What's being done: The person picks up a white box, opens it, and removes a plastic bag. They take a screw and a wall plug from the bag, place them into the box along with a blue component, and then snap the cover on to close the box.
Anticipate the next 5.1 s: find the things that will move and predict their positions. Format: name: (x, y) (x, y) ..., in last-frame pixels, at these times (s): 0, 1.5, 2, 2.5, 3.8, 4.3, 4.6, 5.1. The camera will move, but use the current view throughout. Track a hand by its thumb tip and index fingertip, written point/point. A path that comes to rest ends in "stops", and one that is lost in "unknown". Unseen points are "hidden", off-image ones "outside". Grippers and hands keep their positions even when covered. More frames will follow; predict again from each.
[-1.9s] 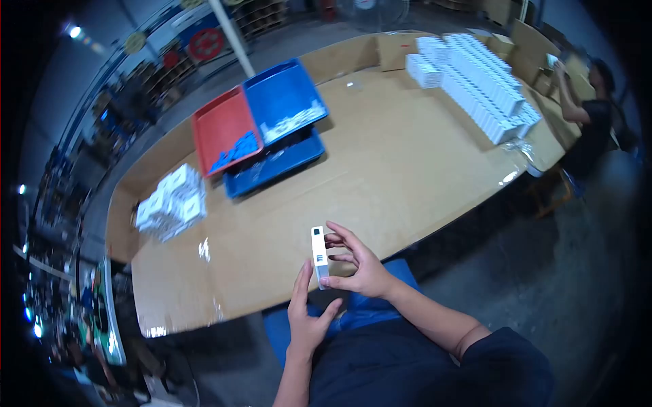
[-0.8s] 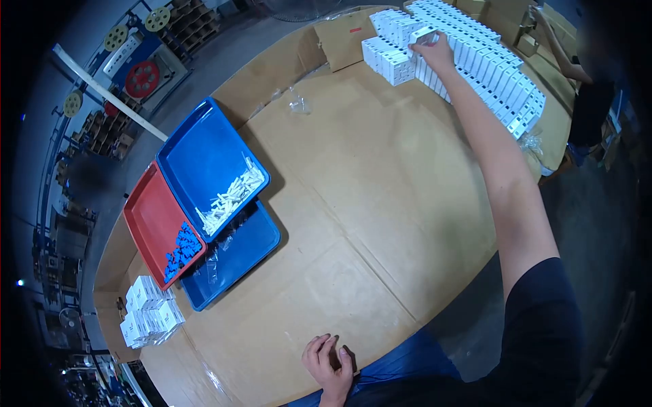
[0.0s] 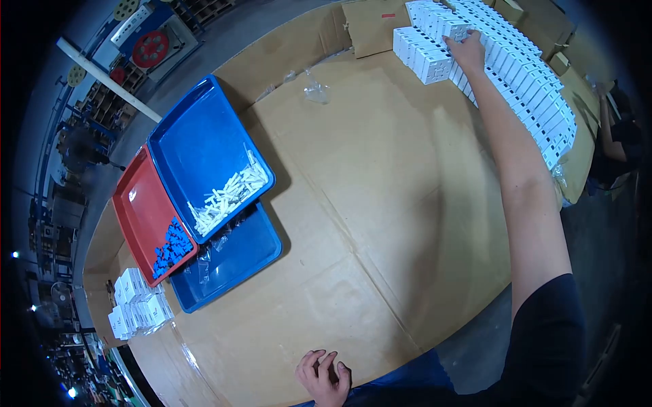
small white box: (127, 283) (127, 283) (127, 283) (127, 283) (103, 329) (231, 403) outside (293, 399)
left hand: (339, 364)/(332, 354) (281, 402)/(278, 397) (196, 398)/(190, 396) (193, 396)/(185, 394) (193, 395)/(186, 393) (209, 396)/(199, 388) outside outside/(289, 392)
right hand: (443, 37)/(471, 32) (385, 350)/(382, 343) (195, 370)/(185, 363) (118, 300)/(118, 288) (98, 336)/(90, 322) outside/(205, 404) outside outside

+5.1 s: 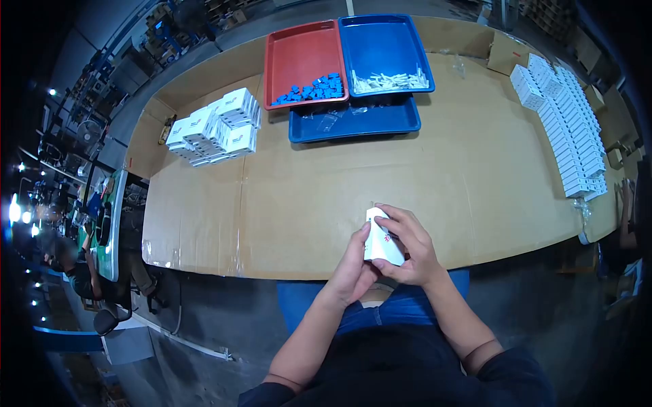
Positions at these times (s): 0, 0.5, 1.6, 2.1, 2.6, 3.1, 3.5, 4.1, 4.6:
small white box: (382, 239) (364, 241) (371, 246) (367, 248) (369, 251) (364, 257) (363, 256) (338, 249) (341, 253)
left hand: (365, 226)/(390, 223) (343, 233)/(371, 226) (377, 250)/(352, 219) (353, 242)/(373, 238) (353, 245)/(379, 248) (350, 251)/(373, 249) (347, 251)/(370, 248) (338, 251)/(324, 226) (335, 256)/(325, 227)
right hand: (375, 260)/(379, 219) (357, 273)/(354, 228) (382, 241)/(364, 220) (359, 283)/(366, 219) (358, 285)/(365, 229) (357, 286)/(356, 238) (359, 286)/(355, 236) (348, 269)/(343, 241) (349, 276)/(343, 246)

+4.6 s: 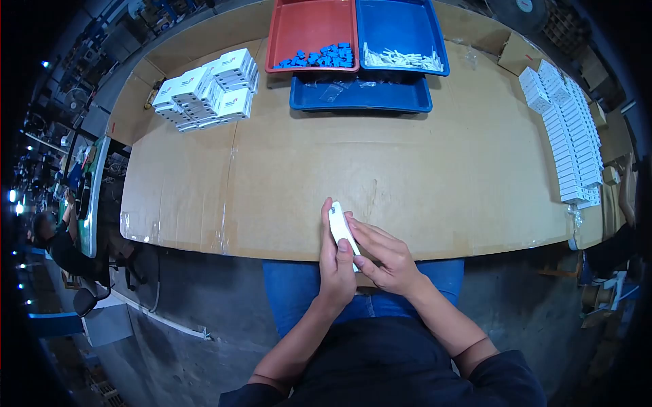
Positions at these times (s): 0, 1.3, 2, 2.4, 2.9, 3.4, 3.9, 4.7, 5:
small white box: (343, 233) (343, 240) (348, 239) (356, 250) (367, 252) (366, 234) (349, 232) stops
left hand: (342, 237)/(329, 204) (348, 259)/(334, 210) (365, 276)/(326, 203) (329, 225)/(365, 220) (337, 225)/(373, 222) (378, 244)/(351, 204) (345, 227)/(342, 211) (342, 222)/(357, 221) (341, 223)/(357, 221)
right hand: (354, 260)/(351, 226) (346, 261)/(347, 219) (355, 251)/(351, 218) (356, 287)/(350, 227) (357, 286)/(360, 230) (393, 244)/(373, 200) (366, 255)/(361, 224) (364, 249)/(361, 224) (369, 248)/(362, 226)

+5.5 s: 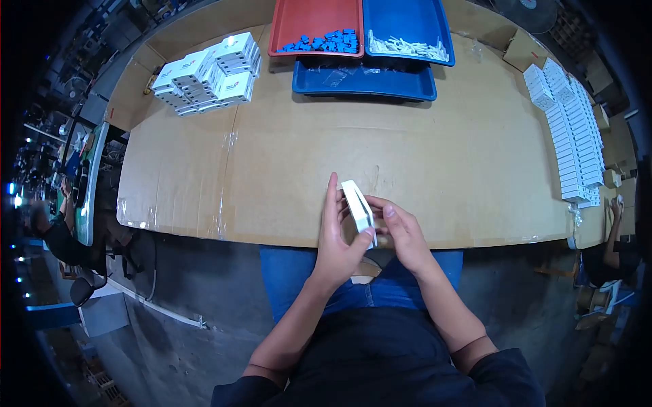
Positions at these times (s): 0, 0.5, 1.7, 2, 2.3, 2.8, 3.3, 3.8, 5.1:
small white box: (359, 212) (354, 219) (343, 216) (349, 216) (345, 224) (344, 233) (344, 213) (364, 234) (354, 225)
left hand: (367, 229)/(334, 177) (336, 202)/(343, 183) (342, 231)/(325, 183) (360, 239)/(329, 182) (354, 240)/(338, 194) (336, 250)/(333, 200) (351, 241)/(329, 187) (333, 210)/(370, 205) (342, 221)/(353, 204)
right hand: (382, 208)/(367, 200) (355, 238)/(358, 206) (364, 222)/(355, 199) (354, 229)/(352, 203) (350, 235)/(352, 204) (350, 241)/(347, 210) (365, 224)/(353, 203) (355, 265)/(353, 211) (367, 258)/(366, 217)

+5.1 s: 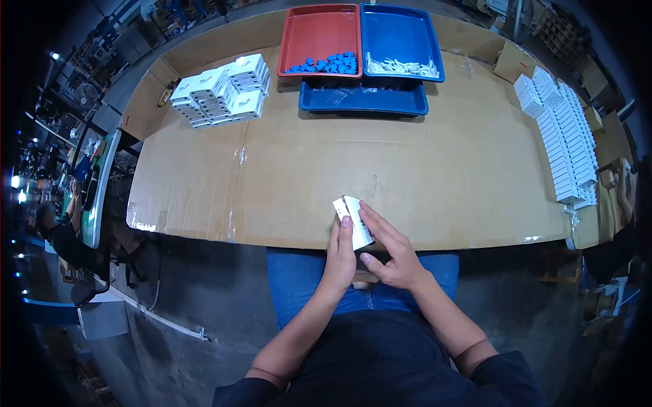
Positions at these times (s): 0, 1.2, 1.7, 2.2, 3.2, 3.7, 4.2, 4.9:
small white box: (354, 222) (354, 222) (344, 220) (360, 228) (333, 230) (347, 223) (360, 220) (342, 235)
left hand: (342, 218)/(352, 206) (352, 221)/(365, 220) (337, 219)/(346, 211) (355, 234)/(334, 193) (322, 240)/(322, 201) (346, 240)/(328, 198) (377, 238)/(350, 192) (338, 256)/(330, 207)
right hand: (365, 250)/(363, 212) (368, 243)/(367, 215) (365, 236)/(359, 211) (368, 243)/(365, 210) (345, 253)/(342, 218) (370, 227)/(355, 208) (365, 222)/(361, 206) (345, 242)/(344, 213)

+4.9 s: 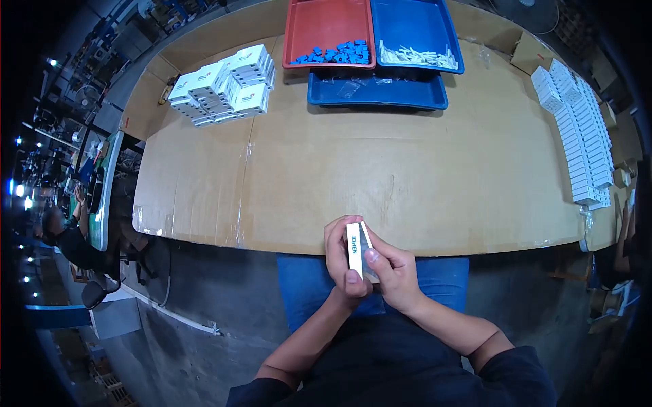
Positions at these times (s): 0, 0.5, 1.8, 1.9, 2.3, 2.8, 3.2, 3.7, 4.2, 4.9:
small white box: (360, 250) (358, 224) (357, 228) (358, 228) (357, 228) (356, 232) (363, 221) (355, 218) (355, 231) (365, 237)
left hand: (356, 277)/(346, 218) (339, 232)/(351, 197) (343, 222)/(358, 210) (346, 223)/(352, 210) (348, 223)/(366, 221) (346, 228)/(359, 217) (373, 240)/(340, 190) (349, 225)/(346, 195) (343, 248)/(340, 199) (379, 263)/(352, 204)
right hand: (363, 256)/(361, 224) (370, 256)/(373, 209) (377, 252)/(371, 223) (377, 251)/(371, 225) (376, 248)/(374, 225) (373, 252)/(369, 231) (389, 225)/(379, 214) (362, 254)/(363, 215) (365, 261)/(367, 226) (372, 238)/(362, 219)

